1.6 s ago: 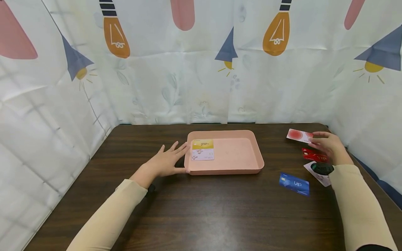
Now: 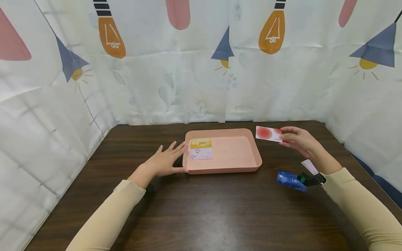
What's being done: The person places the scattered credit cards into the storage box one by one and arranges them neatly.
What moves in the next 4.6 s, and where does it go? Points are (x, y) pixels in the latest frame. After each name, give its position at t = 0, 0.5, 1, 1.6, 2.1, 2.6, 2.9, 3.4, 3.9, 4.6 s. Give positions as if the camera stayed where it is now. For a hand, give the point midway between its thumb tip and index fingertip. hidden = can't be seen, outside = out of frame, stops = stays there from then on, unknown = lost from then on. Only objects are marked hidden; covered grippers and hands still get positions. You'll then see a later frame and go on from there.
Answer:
white card with red circles: (269, 134) (256, 138) (240, 143) (223, 151) (212, 156) (206, 160) (204, 162) (202, 164) stops
right hand: (276, 134) (263, 138) (245, 142) (226, 148) (216, 154) (209, 158) (206, 161) (204, 163) stops

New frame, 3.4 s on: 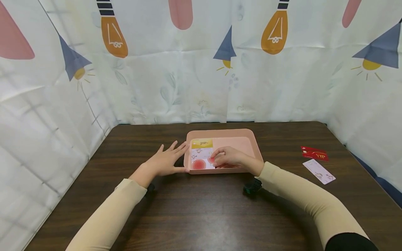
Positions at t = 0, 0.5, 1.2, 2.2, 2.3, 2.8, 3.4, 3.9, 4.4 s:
right hand: (206, 163) (205, 164) (205, 164) (210, 159) (213, 157) (228, 149) (250, 142) (272, 136) (292, 138)

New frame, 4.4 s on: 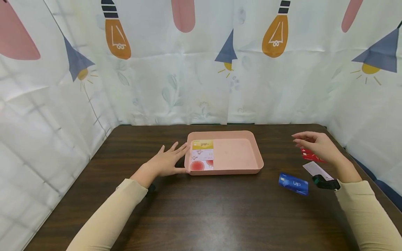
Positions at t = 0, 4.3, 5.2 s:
red VIP card: (311, 155) hidden (262, 138)

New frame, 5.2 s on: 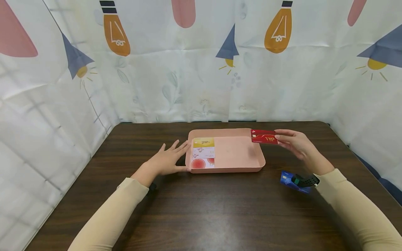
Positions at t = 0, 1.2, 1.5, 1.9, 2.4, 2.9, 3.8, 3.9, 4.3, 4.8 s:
red VIP card: (264, 137) (232, 136) (229, 138) (227, 137) (226, 137) (226, 139) stops
right hand: (271, 134) (238, 133) (234, 133) (232, 133) (231, 133) (231, 135) (226, 140) stops

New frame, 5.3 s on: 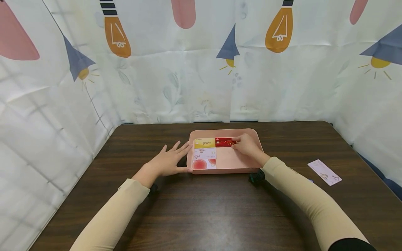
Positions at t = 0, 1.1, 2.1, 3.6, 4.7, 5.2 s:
right hand: (226, 142) (229, 137) (265, 142) (296, 185) (297, 180) (296, 177)

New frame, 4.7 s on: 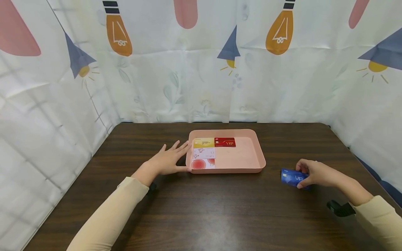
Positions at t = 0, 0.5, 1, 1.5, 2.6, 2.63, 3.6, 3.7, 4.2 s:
blue VIP card: (295, 178) (295, 175) (297, 166) (297, 159) (273, 142) (271, 142) (240, 144) (239, 145) (231, 147)
right hand: (295, 181) (294, 178) (297, 167) (301, 157) (274, 140) (273, 140) (241, 141) (239, 141) (231, 144)

